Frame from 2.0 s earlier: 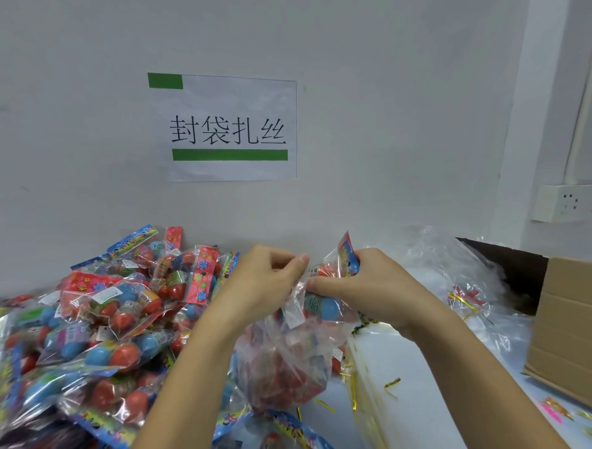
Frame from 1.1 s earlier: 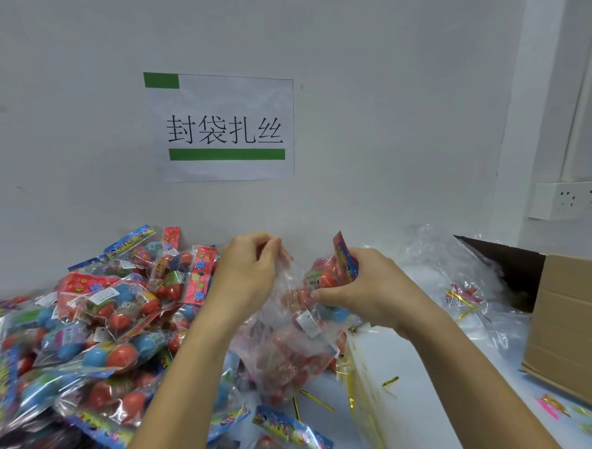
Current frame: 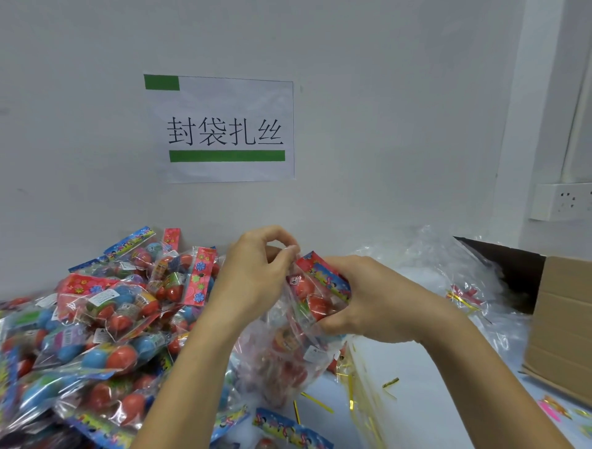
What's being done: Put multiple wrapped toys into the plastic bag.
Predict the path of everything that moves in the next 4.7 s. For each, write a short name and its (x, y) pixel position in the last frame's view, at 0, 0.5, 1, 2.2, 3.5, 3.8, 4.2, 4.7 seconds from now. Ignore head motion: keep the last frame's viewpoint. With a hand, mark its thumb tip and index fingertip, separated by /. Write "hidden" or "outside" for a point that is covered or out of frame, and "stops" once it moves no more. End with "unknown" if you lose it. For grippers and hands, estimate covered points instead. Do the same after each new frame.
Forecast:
clear plastic bag of toys: (280, 352) (281, 347) (287, 356) (283, 355) (301, 341) (311, 350) (306, 332) (313, 339)
wrapped packets of red and blue toy eggs: (314, 298) (317, 294) (315, 296) (317, 320) (301, 338) (297, 347) (295, 334) (303, 346)
left hand: (294, 242)/(299, 253) (268, 250)/(272, 260) (300, 261)/(282, 251) (326, 264)/(314, 294) (325, 236)/(345, 245) (355, 247)/(373, 257) (300, 223)/(316, 232) (276, 230)/(296, 237)
right hand: (313, 326)/(314, 300) (319, 317)/(308, 289) (304, 299)/(334, 296) (294, 303)/(285, 304) (292, 308)/(325, 324) (322, 303)/(317, 296) (332, 253)/(333, 284) (383, 232)/(358, 218)

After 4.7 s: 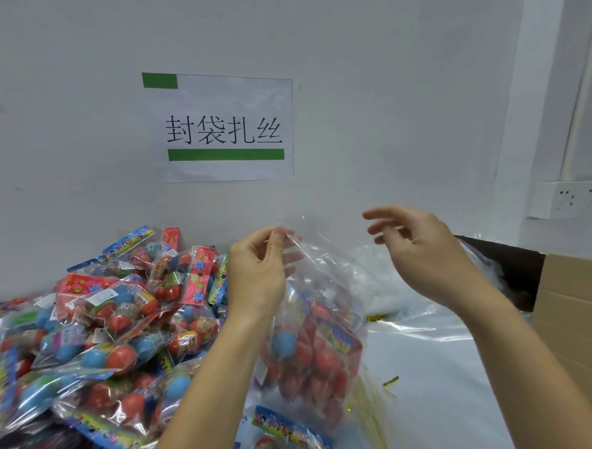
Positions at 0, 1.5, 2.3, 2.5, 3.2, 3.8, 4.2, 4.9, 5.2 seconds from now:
clear plastic bag of toys: (313, 338) (333, 318) (330, 340) (334, 331) (341, 342) (299, 334) (326, 319) (321, 346) (322, 345)
wrapped packets of red and blue toy eggs: (303, 344) (324, 324) (323, 345) (327, 340) (337, 352) (292, 336) (319, 324) (311, 350) (314, 359)
left hand: (275, 229)/(296, 236) (258, 239)/(278, 251) (269, 249)/(289, 263) (264, 245)/(283, 259) (303, 346)/(304, 285) (287, 259)/(307, 271) (290, 268)/(296, 272) (298, 272)/(304, 271) (274, 244)/(283, 252)
right hand: (383, 230)/(358, 216) (375, 250)/(373, 266) (365, 275)/(359, 286) (372, 261)/(371, 277) (379, 272)/(374, 281) (346, 276)/(337, 256) (353, 264)/(352, 273) (354, 272)/(351, 271) (371, 267)/(372, 263)

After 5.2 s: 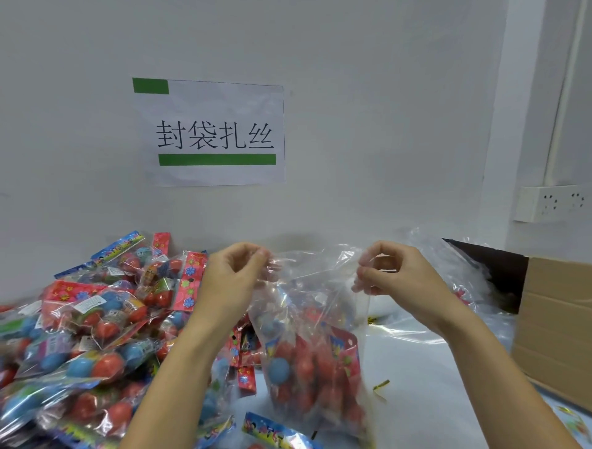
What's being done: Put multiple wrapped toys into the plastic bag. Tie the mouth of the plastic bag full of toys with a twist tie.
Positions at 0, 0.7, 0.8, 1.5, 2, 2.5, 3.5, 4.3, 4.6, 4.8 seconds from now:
clear plastic bag of toys: (312, 350) (304, 358) (305, 359) (304, 352) (310, 354) (336, 362) (327, 355) (295, 319) (312, 326) (337, 336)
gold twist tie: (381, 385) (381, 385) (381, 385) (381, 385) (381, 385) (381, 385) (381, 385) (380, 389) (358, 304) (348, 295)
left hand: (264, 249)/(273, 258) (266, 232)/(273, 218) (312, 245)/(309, 235) (289, 259)/(284, 260) (292, 299)/(269, 267) (347, 317)/(349, 312) (338, 299)/(339, 307) (267, 267)/(283, 290) (287, 269)/(301, 289) (314, 276)/(328, 293)
right hand: (361, 271)/(361, 268) (339, 265)/(338, 269) (335, 265)/(330, 266) (327, 264)/(336, 246) (315, 278)/(319, 273) (298, 278)/(296, 274) (322, 261)/(323, 266) (383, 398)/(378, 389) (364, 305)/(363, 314) (323, 287)/(324, 286)

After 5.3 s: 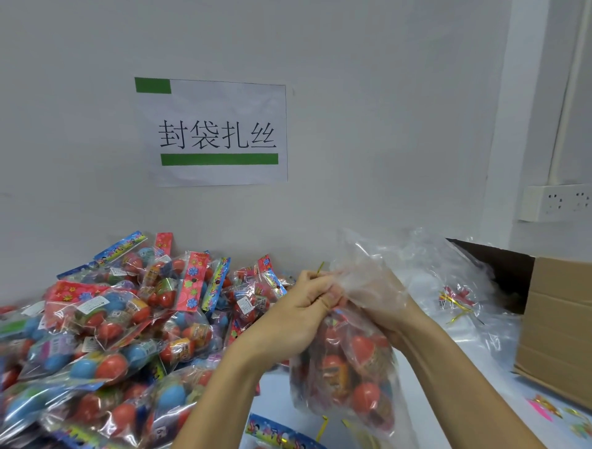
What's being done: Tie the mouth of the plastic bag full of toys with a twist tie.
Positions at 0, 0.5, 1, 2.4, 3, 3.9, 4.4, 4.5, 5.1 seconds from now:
clear plastic bag of toys: (350, 356) (356, 350) (352, 354) (342, 356) (346, 367) (333, 370) (321, 369) stops
gold twist tie: (321, 268) hidden hidden hidden hidden hidden hidden hidden (315, 316)
left hand: (337, 287)/(344, 311) (336, 281)/(345, 300) (330, 290)/(339, 308) (328, 301)/(328, 314) (339, 303)/(348, 325) (320, 314)/(323, 328) (334, 314)/(331, 320) (330, 309)/(329, 317) (320, 324)/(331, 312)
right hand: (320, 283)/(325, 289) (330, 294)/(326, 294) (330, 307)/(324, 303) (329, 276)/(334, 286) (334, 285)/(337, 305) (330, 330)/(322, 340) (316, 323)/(315, 335) (318, 318)/(316, 334) (318, 321)/(319, 343)

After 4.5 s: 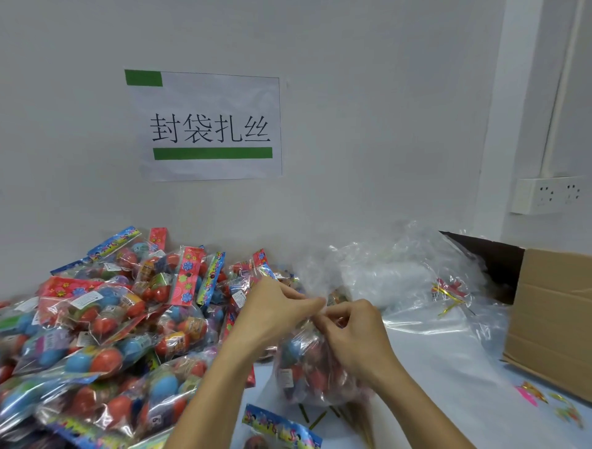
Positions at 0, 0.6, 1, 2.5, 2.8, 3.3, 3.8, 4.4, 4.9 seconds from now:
clear plastic bag of toys: (316, 359) (318, 359) (324, 357) (323, 368) (312, 367) (307, 360) (336, 352) (342, 357) (342, 359)
left hand: (323, 301)/(323, 309) (313, 316)/(324, 305) (268, 289)/(270, 303) (317, 304)/(286, 315) (306, 297)/(274, 309) (305, 285)/(317, 289) (319, 280)/(313, 261) (364, 314)/(321, 265) (337, 311)/(319, 305)
right hand: (312, 311)/(310, 326) (312, 313)/(312, 334) (316, 312)/(310, 324) (332, 327)/(313, 314) (327, 325)/(310, 324) (305, 312)/(308, 331) (329, 301)/(331, 312) (337, 292)/(330, 301) (334, 305)/(328, 308)

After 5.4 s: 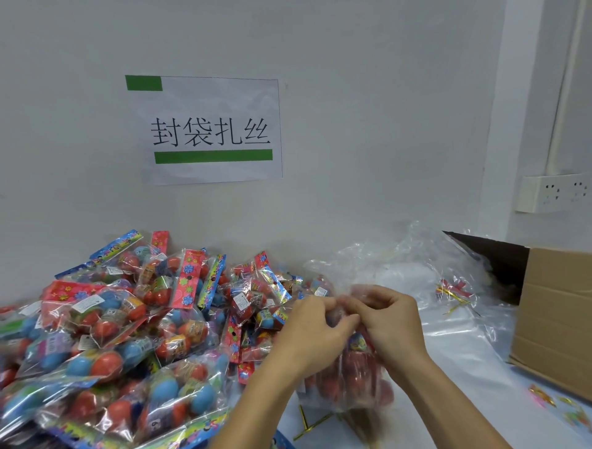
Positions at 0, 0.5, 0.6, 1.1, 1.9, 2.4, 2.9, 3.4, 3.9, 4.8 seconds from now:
clear plastic bag of toys: (350, 366) (356, 365) (358, 365) (361, 375) (345, 367) (340, 380) (333, 359) (330, 375) (256, 309) (264, 314)
left hand: (354, 311)/(349, 327) (344, 316)/(351, 341) (353, 315)/(357, 335) (347, 314)/(359, 327) (357, 308)/(347, 332) (339, 314)/(347, 323) (338, 297)/(342, 307) (327, 314)/(334, 320) (242, 262)/(239, 257) (249, 258)/(249, 255)
right hand: (338, 301)/(343, 297) (340, 297)/(347, 313) (347, 295)/(349, 305) (343, 298)/(340, 300) (345, 299)/(346, 315) (335, 300)/(325, 313) (337, 293)/(340, 308) (317, 305)/(321, 304) (304, 386)/(300, 372) (295, 405)/(304, 408)

